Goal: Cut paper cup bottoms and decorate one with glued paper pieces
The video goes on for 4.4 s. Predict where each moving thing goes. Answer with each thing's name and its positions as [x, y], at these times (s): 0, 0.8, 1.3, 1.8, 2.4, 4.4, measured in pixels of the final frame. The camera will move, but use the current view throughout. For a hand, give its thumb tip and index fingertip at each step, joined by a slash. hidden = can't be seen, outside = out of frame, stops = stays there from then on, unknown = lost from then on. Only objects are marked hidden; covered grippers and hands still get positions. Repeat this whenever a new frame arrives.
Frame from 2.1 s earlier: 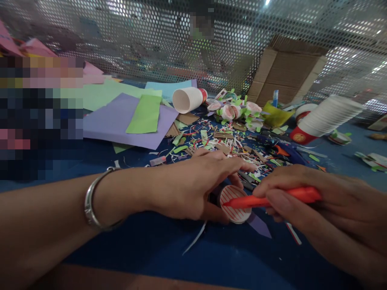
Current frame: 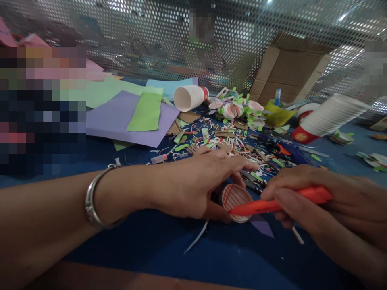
red marker pen: hidden [296, 201] [282, 197] [298, 203] [292, 187] [285, 195]

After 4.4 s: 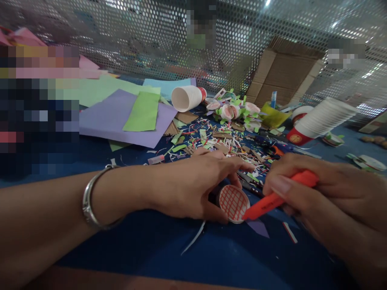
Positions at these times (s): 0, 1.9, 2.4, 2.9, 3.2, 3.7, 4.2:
paper cup bottom with red grid and purple strip: [234, 204] [234, 205] [235, 204] [229, 182] [231, 172] [243, 161] [233, 198]
red marker pen: [279, 197] [278, 196] [302, 170] [326, 145] [285, 150] [278, 167] [338, 160]
left hand: [232, 223]/[255, 171] [230, 224]/[252, 172] [230, 222]/[254, 169] [218, 193]/[254, 153] [219, 184]/[265, 137] [230, 176]/[275, 113] [223, 212]/[257, 155]
right hand: [268, 179]/[276, 205] [273, 171]/[276, 198] unknown

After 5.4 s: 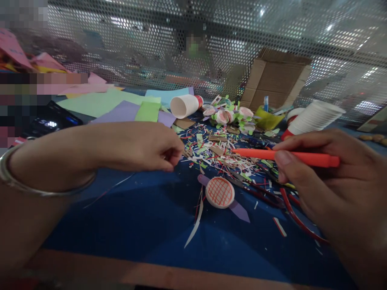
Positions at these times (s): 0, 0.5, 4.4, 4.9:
red marker pen: [284, 156] [284, 156] [256, 181] [254, 180]
left hand: [170, 164]/[168, 167] [227, 183]/[221, 181] unknown
right hand: [278, 152]/[277, 153] [278, 151]/[277, 153] [251, 176]/[248, 184] [252, 176]/[248, 183]

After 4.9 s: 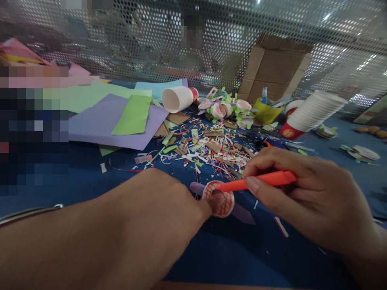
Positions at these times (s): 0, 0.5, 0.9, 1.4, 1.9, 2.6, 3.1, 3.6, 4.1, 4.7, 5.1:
red marker pen: [256, 183] [256, 182] [266, 186] [267, 191] [253, 180] [250, 179] [252, 191] [250, 191] [250, 184] [279, 209] [255, 209]
right hand: [253, 178]/[248, 186] [251, 178]/[251, 186] [257, 181]/[258, 191] [258, 183]/[261, 196] [249, 171]/[249, 183] [246, 171]/[245, 182] [244, 185]/[240, 193] [241, 185]/[239, 194] [245, 174]/[243, 185] [269, 194]/[265, 213] [249, 201]/[242, 212]

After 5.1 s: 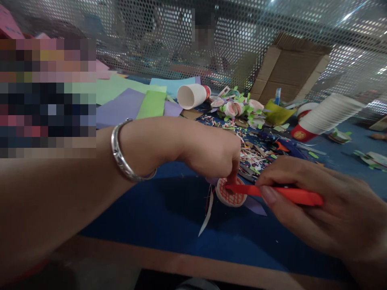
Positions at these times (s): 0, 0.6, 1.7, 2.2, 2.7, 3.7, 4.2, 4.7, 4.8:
paper cup bottom with red grid and purple strip: [232, 191] [230, 192] [230, 192] [231, 192] [234, 191] [233, 189] [223, 170] [217, 160] [216, 158]
red marker pen: [273, 193] [275, 198] hidden hidden [328, 181] [304, 165] [278, 156] [253, 168] [249, 173]
small brown disc: [230, 188] [230, 188] [230, 189] [230, 189] [232, 187] hidden hidden hidden [182, 181]
left hand: [219, 166]/[231, 186] [220, 171]/[223, 186] [220, 171]/[223, 187] [221, 171]/[232, 188] [234, 184]/[239, 184] [228, 197]/[218, 164] [222, 183]/[223, 159] unknown

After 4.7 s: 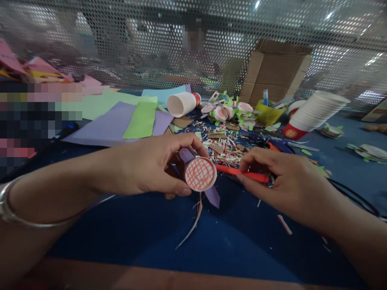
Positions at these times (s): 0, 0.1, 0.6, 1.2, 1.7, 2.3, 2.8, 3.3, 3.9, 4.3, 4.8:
paper cup bottom with red grid and purple strip: [202, 169] [201, 167] [210, 165] [192, 130] [182, 120] [192, 147] [181, 177] [184, 178] [188, 180] stops
red marker pen: [241, 173] [238, 178] [228, 198] stops
right hand: [242, 176]/[245, 179] [240, 181]/[243, 184] [228, 183]/[235, 194] [258, 149]/[261, 151] [249, 188]/[256, 190] [255, 177]/[257, 184] [252, 177]/[246, 177] [291, 133]/[286, 131] [286, 134]/[281, 135] [284, 136]/[282, 136] [285, 138]/[279, 137]

